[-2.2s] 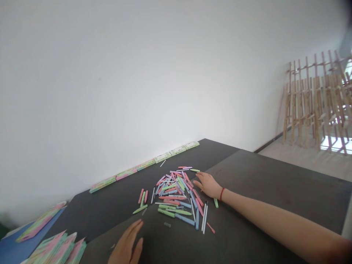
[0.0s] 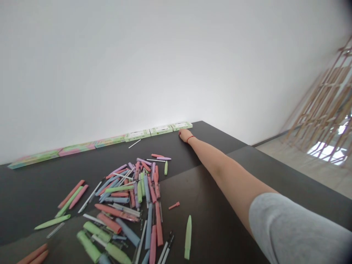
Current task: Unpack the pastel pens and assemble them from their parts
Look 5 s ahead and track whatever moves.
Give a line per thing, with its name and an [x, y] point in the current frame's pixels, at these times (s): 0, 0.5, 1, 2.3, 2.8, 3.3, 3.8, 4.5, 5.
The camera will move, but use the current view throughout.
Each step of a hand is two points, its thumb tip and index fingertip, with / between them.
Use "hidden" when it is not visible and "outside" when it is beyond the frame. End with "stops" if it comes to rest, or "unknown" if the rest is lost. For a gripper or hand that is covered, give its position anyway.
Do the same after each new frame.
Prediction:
blue pen barrel: [104, 260] [104, 260] [104, 260] [104, 260] outside outside outside outside outside
right hand: [176, 137]/[177, 134] [133, 169]/[132, 168] unknown

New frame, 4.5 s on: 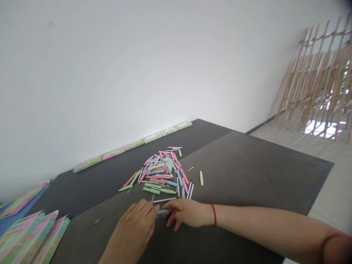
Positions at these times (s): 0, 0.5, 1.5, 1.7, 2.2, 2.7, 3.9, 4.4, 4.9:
blue pen barrel: [163, 213] [154, 208] [143, 189] [143, 193] [155, 205] [160, 206] [156, 207] [160, 206] [161, 207]
small blue pen plunger: hidden [169, 207] hidden hidden hidden [176, 194] [172, 203] [175, 205] [175, 207]
left hand: [150, 219]/[160, 213] [149, 215]/[153, 214] [144, 192]/[144, 193] [142, 197]/[141, 199] [167, 206]/[165, 210] [165, 206]/[165, 208] [166, 206]/[165, 213] [170, 207]/[169, 209] [170, 207]/[171, 211]
right hand: [175, 221]/[161, 216] [173, 208]/[166, 211] [173, 206]/[166, 207] [173, 202]/[166, 203] [169, 205]/[168, 206] [171, 200]/[171, 199] [179, 201]/[169, 205] [187, 212]/[166, 190] [189, 213]/[165, 188]

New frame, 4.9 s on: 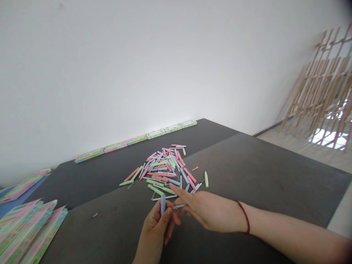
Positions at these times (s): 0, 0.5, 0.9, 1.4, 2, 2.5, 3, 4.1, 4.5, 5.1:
blue pen barrel: [163, 205] [162, 206] [162, 206] [165, 208] [161, 206] [161, 206] [162, 207] [173, 212] [155, 206] [153, 209]
left hand: [173, 207]/[173, 211] [174, 206]/[173, 213] [173, 206]/[173, 214] [176, 207]/[176, 214] [171, 206]/[172, 219] [171, 205]/[171, 217] [171, 206]/[171, 216] [176, 217]/[179, 217] [160, 207]/[165, 211] [155, 204]/[160, 220]
right hand: [194, 215]/[169, 186] [190, 212]/[169, 185] [188, 212]/[168, 183] [188, 216]/[167, 189] [181, 206]/[179, 203] [180, 210]/[177, 208] [177, 212]/[177, 209] [179, 214]/[172, 209] [189, 179]/[187, 182] [201, 181]/[201, 185]

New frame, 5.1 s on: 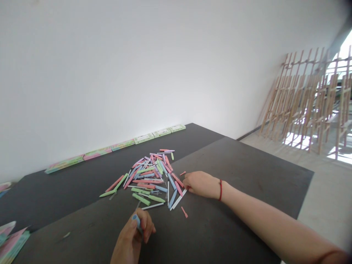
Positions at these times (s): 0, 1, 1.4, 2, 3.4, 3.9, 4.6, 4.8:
blue pen barrel: [137, 221] [150, 252] [141, 223] [140, 218] [135, 213] [137, 210] [143, 218] [143, 219]
blue pen tip section: [173, 198] [173, 198] [173, 198] [173, 198] [173, 198] [166, 205] [141, 226] [140, 231]
white ink refill: [179, 199] [179, 199] [196, 223] [158, 223] outside stops
green pen tip section: [192, 184] [192, 184] [192, 184] [192, 184] [185, 182] [183, 182] [180, 182] [180, 182]
left hand: [139, 216]/[144, 233] [160, 243]/[155, 258] [148, 220]/[148, 236] [149, 216]/[150, 213] [143, 211]/[147, 209] [145, 208]/[147, 217] [151, 218]/[152, 218] [152, 219]/[153, 219]
right hand: [189, 186]/[189, 190] [191, 194]/[186, 191] [206, 214]/[201, 208] [169, 208]/[170, 206] [171, 228]/[161, 197] [173, 200]/[173, 200] [165, 212]/[162, 210] [165, 216]/[160, 214]

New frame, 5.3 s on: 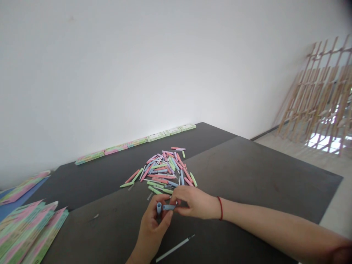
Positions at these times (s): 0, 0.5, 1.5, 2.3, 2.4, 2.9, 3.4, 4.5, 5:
blue pen barrel: [159, 209] [150, 203] [154, 207] [147, 201] [145, 201] [145, 200] [144, 200] [149, 204] [163, 209]
blue pen tip section: [169, 208] [165, 201] [169, 207] [158, 213] [156, 211] [158, 208] [157, 207] [163, 207] [173, 212]
white ink refill: [174, 249] [173, 250] [164, 182] [168, 198] [168, 198] [168, 198] [168, 198] [172, 181] [172, 183]
left hand: [170, 210]/[169, 202] [158, 200]/[159, 199] [168, 204]/[167, 204] [158, 198]/[157, 202] [156, 197]/[155, 201] [156, 197]/[155, 200] [154, 196]/[153, 199] [161, 199]/[160, 197] [175, 208]/[176, 210]
right hand: [176, 211]/[173, 209] [184, 249]/[182, 234] [172, 196]/[172, 192] [185, 198]/[183, 193] [195, 202]/[192, 196] [204, 212]/[203, 213] [189, 189]/[188, 189] [185, 179]/[186, 181] [169, 199]/[172, 200]

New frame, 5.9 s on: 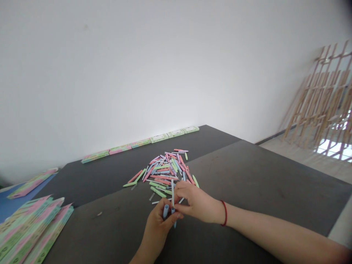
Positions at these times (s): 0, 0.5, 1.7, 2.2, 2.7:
blue pen barrel: [166, 211] [166, 211] [154, 204] [158, 201] [169, 209]
blue pen tip section: [174, 218] [174, 219] [170, 206] [184, 187] [179, 202]
white ink refill: [173, 194] [168, 195] [154, 198] [170, 193] hidden
left hand: [179, 212]/[173, 215] [179, 210]/[176, 213] [167, 200]/[165, 199] [160, 205]/[163, 206] [168, 213]/[172, 211]
right hand: [175, 206]/[177, 208] [175, 199]/[168, 193] [172, 215]/[173, 211] [187, 190]/[185, 190] [184, 202]/[182, 201]

